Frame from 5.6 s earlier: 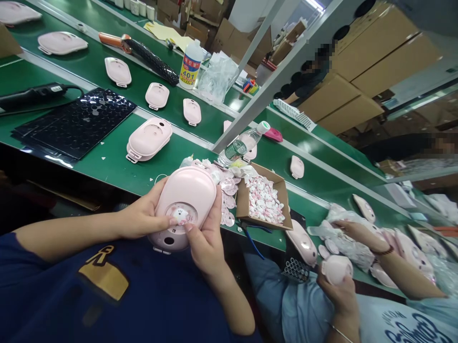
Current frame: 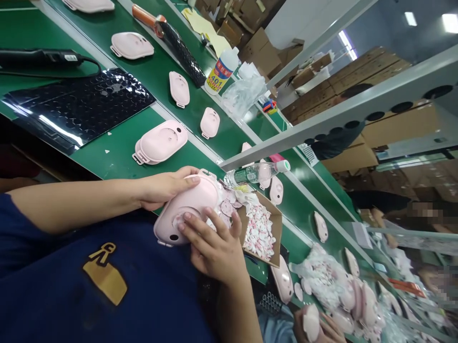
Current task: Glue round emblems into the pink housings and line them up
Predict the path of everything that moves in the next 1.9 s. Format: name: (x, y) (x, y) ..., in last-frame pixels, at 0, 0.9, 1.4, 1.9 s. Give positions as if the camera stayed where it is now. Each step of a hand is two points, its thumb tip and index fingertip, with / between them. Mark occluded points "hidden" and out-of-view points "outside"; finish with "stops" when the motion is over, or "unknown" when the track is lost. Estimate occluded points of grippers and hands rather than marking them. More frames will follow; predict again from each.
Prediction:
left hand: (208, 178)/(203, 180) (202, 169)/(197, 173) (210, 176)/(204, 179) (211, 178)/(204, 183)
right hand: (193, 241)/(174, 225) (236, 217)/(233, 216) (216, 228)/(210, 217) (179, 242)/(182, 221)

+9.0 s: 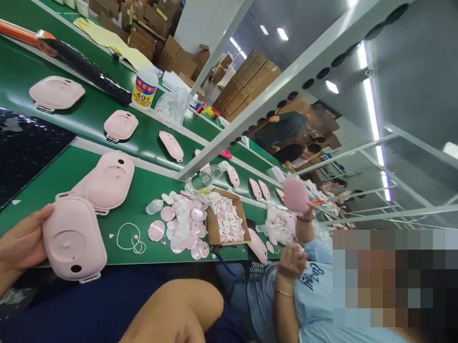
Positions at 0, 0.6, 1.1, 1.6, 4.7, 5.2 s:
round pink patterned disc: (185, 199) (177, 172) (162, 171) stops
wad of white backing papers: hidden (180, 212) (180, 212) (170, 213) hidden hidden
left hand: (63, 211)/(78, 203) (73, 204)/(84, 205) stops

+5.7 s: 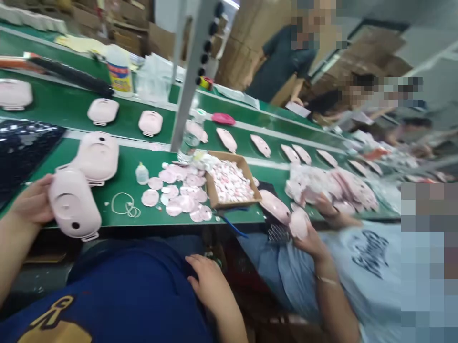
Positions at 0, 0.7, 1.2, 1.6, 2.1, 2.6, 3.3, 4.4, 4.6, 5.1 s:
pink plastic housing: hidden (71, 209) (76, 195) (117, 186) (90, 190) (92, 195) (108, 193) (115, 200) (102, 199) (75, 186)
round pink patterned disc: hidden hidden hidden hidden hidden hidden (110, 196) (111, 203) (105, 203) (76, 187)
right hand: (195, 277)/(184, 258) (161, 186)/(154, 184) (135, 195)/(135, 179) (130, 203)/(138, 181) (173, 183)/(166, 179) (164, 182)/(163, 185) (111, 215)/(107, 201) (112, 203)/(110, 207) (130, 213)/(125, 219) (142, 185)/(149, 173)

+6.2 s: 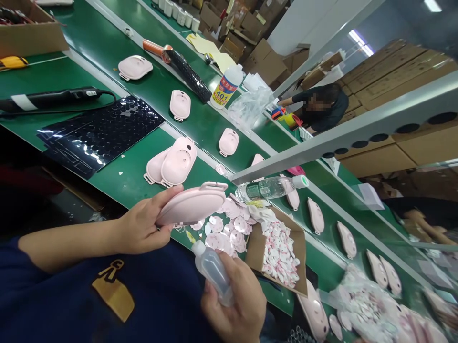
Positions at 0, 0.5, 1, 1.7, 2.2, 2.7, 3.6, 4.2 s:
pink plastic housing: (192, 205) (194, 205) (191, 202) (160, 184) hidden hidden (214, 242) (213, 243)
round pink patterned disc: hidden hidden (186, 224) (158, 193) hidden hidden (218, 246) (215, 252)
small glue squeeze bottle: (213, 270) (214, 268) (213, 270) (209, 193) (200, 188) stops
left hand: (167, 223)/(179, 186) (167, 220)/(185, 185) (171, 223)/(179, 180) (160, 196)/(162, 157) unknown
right hand: (214, 277)/(215, 253) (214, 275)/(215, 252) (213, 276)/(214, 253) (199, 200)/(209, 191) (242, 224)/(241, 215) (275, 247)/(276, 247) (221, 256)/(222, 246) (218, 258)/(237, 225)

